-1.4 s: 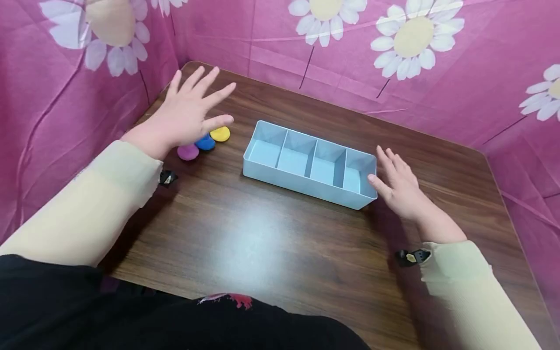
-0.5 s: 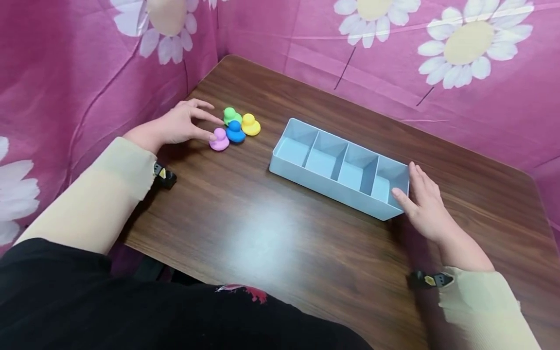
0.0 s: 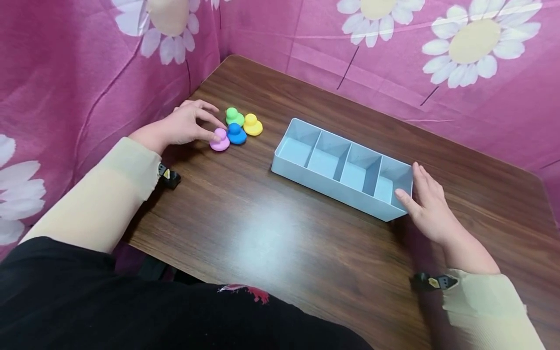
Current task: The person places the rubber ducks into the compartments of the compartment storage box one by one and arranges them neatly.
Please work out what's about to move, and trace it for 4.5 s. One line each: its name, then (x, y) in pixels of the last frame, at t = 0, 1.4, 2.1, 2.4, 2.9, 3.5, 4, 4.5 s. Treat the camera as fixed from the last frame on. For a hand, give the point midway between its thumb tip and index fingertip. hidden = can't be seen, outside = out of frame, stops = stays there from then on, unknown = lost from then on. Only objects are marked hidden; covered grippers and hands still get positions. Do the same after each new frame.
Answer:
pink rubber duck: (220, 140) (289, 130) (301, 145) (300, 149) (298, 153) stops
left hand: (224, 132) (297, 121) (310, 137) (310, 141) (312, 144) (310, 146) (306, 142) (305, 145)

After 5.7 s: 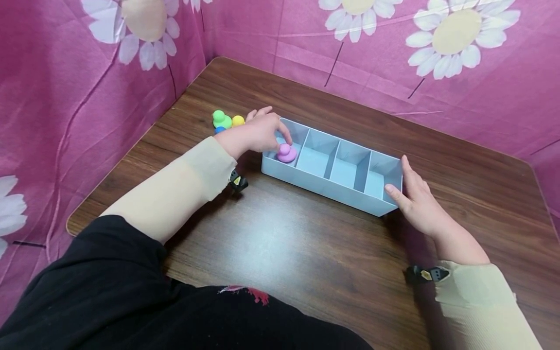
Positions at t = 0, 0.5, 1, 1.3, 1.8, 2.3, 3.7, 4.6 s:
green rubber duck: (221, 119) (221, 119) (221, 119) (221, 119) (221, 119) (220, 119) (257, 111) (308, 134)
left hand: (292, 147) (291, 149) (293, 143) (254, 94) (216, 102) (219, 111) (256, 102) (310, 126)

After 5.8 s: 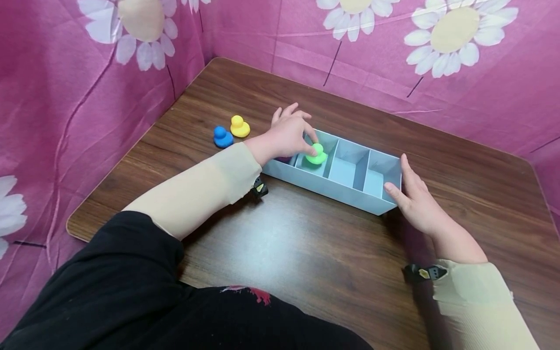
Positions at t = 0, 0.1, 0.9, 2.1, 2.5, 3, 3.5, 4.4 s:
left hand: (324, 148) (323, 150) (320, 155) (319, 156) (320, 158) (320, 159) (312, 116) (222, 128)

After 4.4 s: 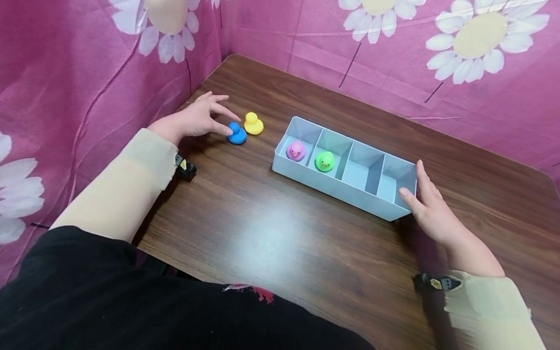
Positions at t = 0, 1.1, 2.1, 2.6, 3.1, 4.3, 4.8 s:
blue rubber duck: (236, 134) (250, 125) (311, 124) (353, 142) (375, 160) (361, 175) (361, 175)
left hand: (238, 124) (251, 116) (316, 115) (360, 134) (387, 155) (376, 172) (372, 168)

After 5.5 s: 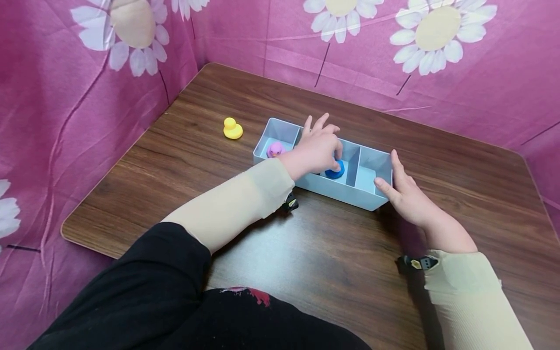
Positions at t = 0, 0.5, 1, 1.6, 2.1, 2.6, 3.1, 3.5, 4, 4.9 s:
yellow rubber duck: (232, 128) (232, 128) (232, 128) (232, 128) (232, 128) (233, 120) (249, 113) (278, 111) (324, 128) (378, 159)
left hand: (347, 166) (349, 165) (301, 106) (229, 112) (233, 120) (234, 112) (250, 104) (278, 101) (328, 118) (386, 152)

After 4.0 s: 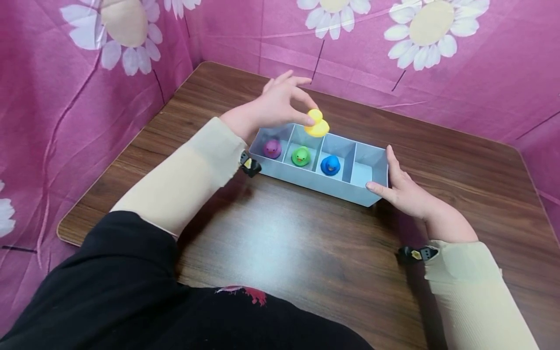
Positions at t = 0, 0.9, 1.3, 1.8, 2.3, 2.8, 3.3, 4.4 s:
yellow rubber duck: (317, 123) (371, 155) (370, 165) (368, 170) (366, 172) stops
left hand: (322, 115) (381, 147) (381, 160) (380, 167) (379, 169) stops

